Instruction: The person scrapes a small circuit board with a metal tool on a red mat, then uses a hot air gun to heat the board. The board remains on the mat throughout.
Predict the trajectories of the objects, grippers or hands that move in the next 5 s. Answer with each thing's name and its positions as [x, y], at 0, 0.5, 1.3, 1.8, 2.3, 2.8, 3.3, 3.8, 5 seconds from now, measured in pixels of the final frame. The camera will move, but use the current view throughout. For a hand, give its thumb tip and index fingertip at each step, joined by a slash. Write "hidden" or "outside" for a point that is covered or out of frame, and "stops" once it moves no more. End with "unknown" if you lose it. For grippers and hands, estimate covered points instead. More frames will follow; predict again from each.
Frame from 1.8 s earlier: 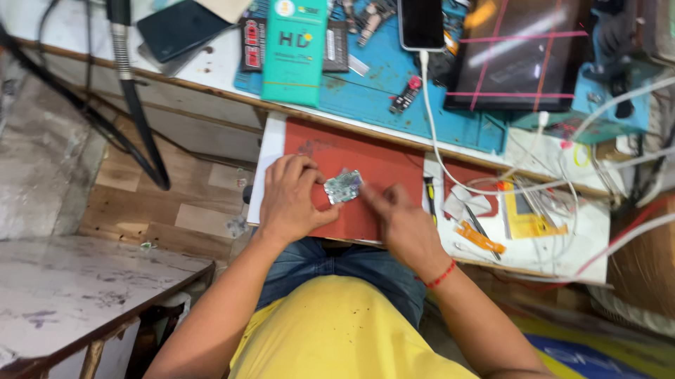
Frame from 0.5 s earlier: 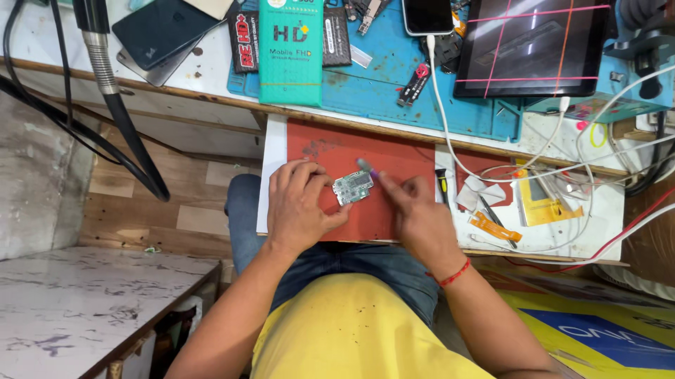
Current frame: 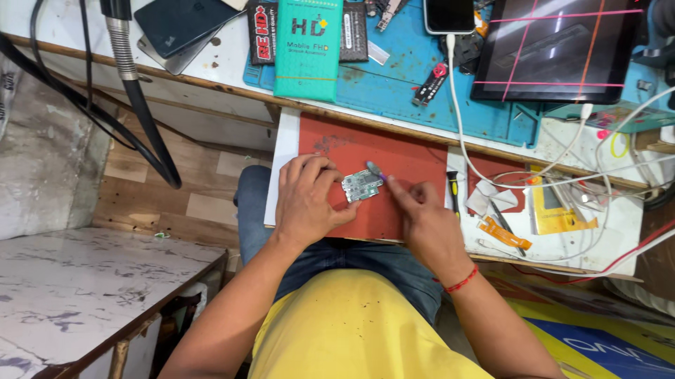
small green circuit board: [362, 185] [354, 197] [354, 197] [354, 197] [364, 182] stops
small purple-handled brush tool: [378, 173] hidden hidden [382, 174] [362, 190] [374, 169] [374, 185] [362, 189] [361, 187]
left hand: [352, 204]/[338, 182] [377, 303]/[323, 199] [387, 364]/[346, 264] [374, 219]/[354, 169] [355, 201]/[342, 171] stops
right hand: [409, 215]/[390, 185] [515, 220]/[554, 179] [537, 224]/[569, 186] [412, 218]/[398, 179] [398, 218]/[373, 183] [398, 216]/[377, 183] [406, 216]/[384, 184] [399, 216]/[374, 185] [394, 214]/[372, 184]

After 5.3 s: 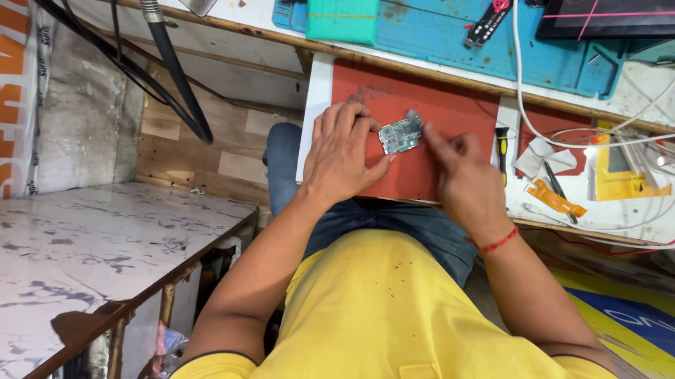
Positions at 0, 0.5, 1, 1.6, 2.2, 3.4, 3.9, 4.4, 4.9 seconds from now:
small green circuit board: [400, 136] [408, 130] [409, 127] [406, 123] [404, 127] [415, 121] [413, 133] [406, 130] [407, 129]
small purple-handled brush tool: [418, 122] [411, 120] [405, 130] [397, 143] [416, 120] [412, 137] [393, 146] [393, 141] [411, 136]
right hand: [441, 170]/[418, 137] [438, 169]/[415, 131] [435, 172]/[412, 132] [435, 179]/[406, 139] [441, 172]/[423, 134] [443, 176]/[424, 140] [425, 176]/[405, 143] [424, 175]/[404, 139] [431, 174]/[411, 142]

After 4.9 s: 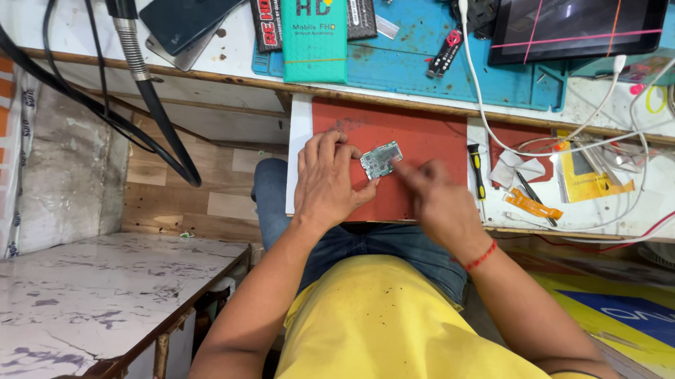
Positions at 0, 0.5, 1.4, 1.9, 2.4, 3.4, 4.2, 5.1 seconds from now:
small purple-handled brush tool: [390, 161] [394, 144] [381, 172] [387, 165] [393, 154] [396, 149] [384, 164] [390, 150]

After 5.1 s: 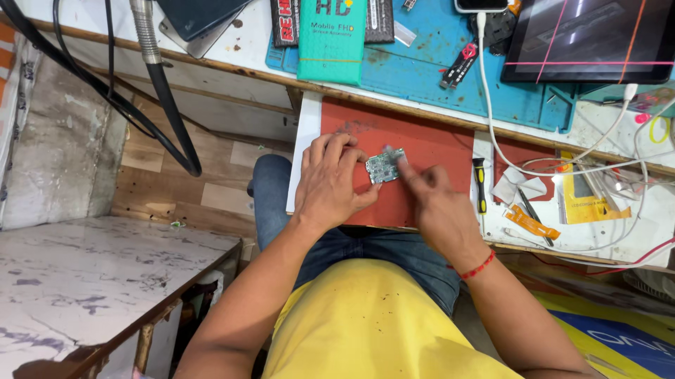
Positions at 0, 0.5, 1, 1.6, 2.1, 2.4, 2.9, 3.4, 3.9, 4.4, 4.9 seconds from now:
small purple-handled brush tool: [394, 156] [389, 167] [382, 178] [392, 157] [398, 153] [389, 170] [393, 150] [396, 167] [390, 164] [375, 179] [386, 174]
right hand: [418, 198]/[400, 164] [420, 196]/[399, 165] [422, 203]/[398, 171] [421, 202]/[397, 171] [421, 202]/[400, 169] [425, 205]/[401, 171] [429, 201]/[405, 164] [425, 200]/[404, 166] [418, 198]/[400, 165] [410, 207]/[390, 176] [422, 197]/[405, 165]

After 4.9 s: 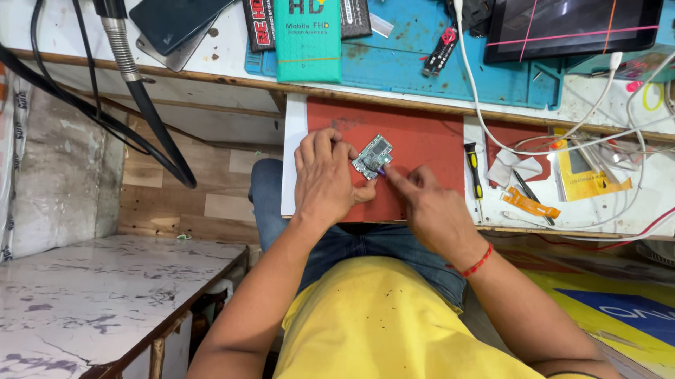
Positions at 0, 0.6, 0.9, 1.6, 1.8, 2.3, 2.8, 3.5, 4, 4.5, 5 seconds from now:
small purple-handled brush tool: [377, 167] [388, 140] [378, 157] [372, 167] [374, 161] [381, 155] [383, 147] [367, 173] stops
right hand: [415, 188]/[395, 157] [418, 186]/[393, 156] [411, 189]/[386, 159] [409, 201]/[377, 170] [409, 191]/[378, 159] [413, 191]/[384, 163] [412, 183]/[384, 153] [404, 186]/[376, 155] [402, 190]/[378, 163] stops

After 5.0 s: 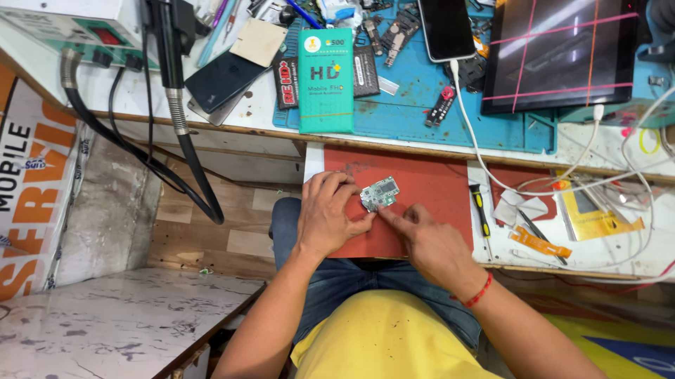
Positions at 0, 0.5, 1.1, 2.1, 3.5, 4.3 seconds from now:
small purple-handled brush tool: [374, 205] [376, 203] [394, 183] [395, 178] [374, 201] [379, 189]
right hand: [407, 227]/[385, 200] [410, 225]/[387, 198] [416, 219]/[393, 188] [414, 213]/[391, 179] [403, 221]/[381, 197] [406, 221]/[384, 193]

